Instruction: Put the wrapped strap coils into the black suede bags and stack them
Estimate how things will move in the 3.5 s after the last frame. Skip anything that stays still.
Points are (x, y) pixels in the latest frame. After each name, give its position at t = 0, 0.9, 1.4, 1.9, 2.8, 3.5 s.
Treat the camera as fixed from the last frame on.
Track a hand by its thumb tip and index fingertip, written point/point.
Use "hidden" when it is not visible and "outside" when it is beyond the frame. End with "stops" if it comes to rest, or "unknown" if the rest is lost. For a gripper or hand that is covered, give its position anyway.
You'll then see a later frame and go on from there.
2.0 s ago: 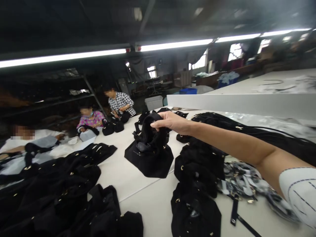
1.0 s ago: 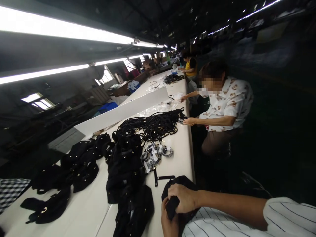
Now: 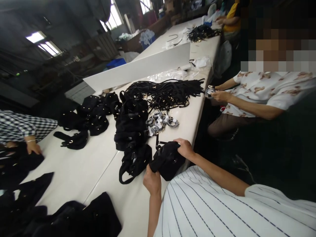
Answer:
wrapped strap coil: (172, 122) (170, 120) (173, 123) (164, 155) hidden hidden
left hand: (153, 168)/(151, 163) (159, 172)/(161, 165) (159, 171)/(160, 163) (156, 172)/(155, 164) (157, 174)/(158, 164) (159, 165)/(163, 163)
right hand: (179, 146)/(172, 140) (171, 128)/(171, 126) (174, 122)/(173, 124) (168, 163)/(168, 162) unknown

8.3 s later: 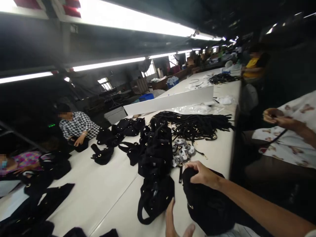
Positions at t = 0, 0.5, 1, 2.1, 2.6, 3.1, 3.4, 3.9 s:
black suede bag: (207, 201) (206, 202) (200, 206) (202, 202) (202, 204) (203, 202) (204, 208) (200, 207)
left hand: (194, 221)/(177, 198) (200, 211)/(198, 207) (200, 203)/(197, 198) (198, 206)/(199, 202) (215, 219)/(219, 226) (206, 216)/(209, 217) (198, 215)/(197, 212) (195, 219)/(195, 215)
right hand: (191, 182)/(191, 176) (214, 202)/(205, 186) (203, 200)/(205, 193) (222, 217)/(230, 223) (208, 212)/(209, 216) unknown

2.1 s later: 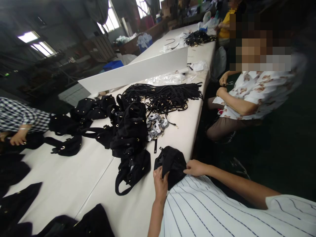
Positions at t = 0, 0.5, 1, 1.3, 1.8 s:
left hand: (167, 170)/(167, 167) (177, 178)/(180, 181) (171, 177)/(174, 176) (166, 177)/(166, 173) (164, 180)/(164, 176)
right hand: (184, 172)/(189, 174) (174, 171)/(174, 174) unknown

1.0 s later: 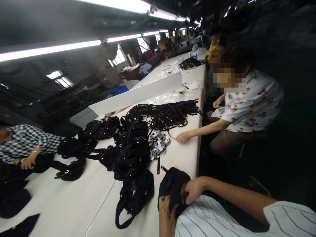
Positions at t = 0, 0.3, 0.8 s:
left hand: (175, 202)/(178, 200) (170, 202)/(170, 198) (168, 206)/(169, 202)

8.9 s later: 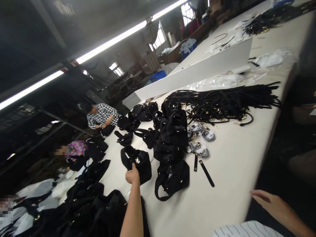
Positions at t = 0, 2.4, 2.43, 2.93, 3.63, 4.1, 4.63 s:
black suede bag: (137, 165) (147, 165) stops
black suede bag: (125, 138) (127, 140) (127, 140) (138, 141) (215, 197) (209, 201) (213, 202)
left hand: (134, 163)/(133, 168) (147, 188)/(143, 180) (147, 188)/(143, 180) (145, 189)/(146, 183) (194, 189)/(186, 181) (197, 208)/(188, 195) (203, 205)/(197, 195)
right hand: (253, 194)/(250, 195) (129, 137)/(128, 136) (129, 137)/(128, 136) (139, 128)/(140, 128) (227, 179)/(223, 171) (229, 218)/(220, 191) (215, 202)/(204, 185)

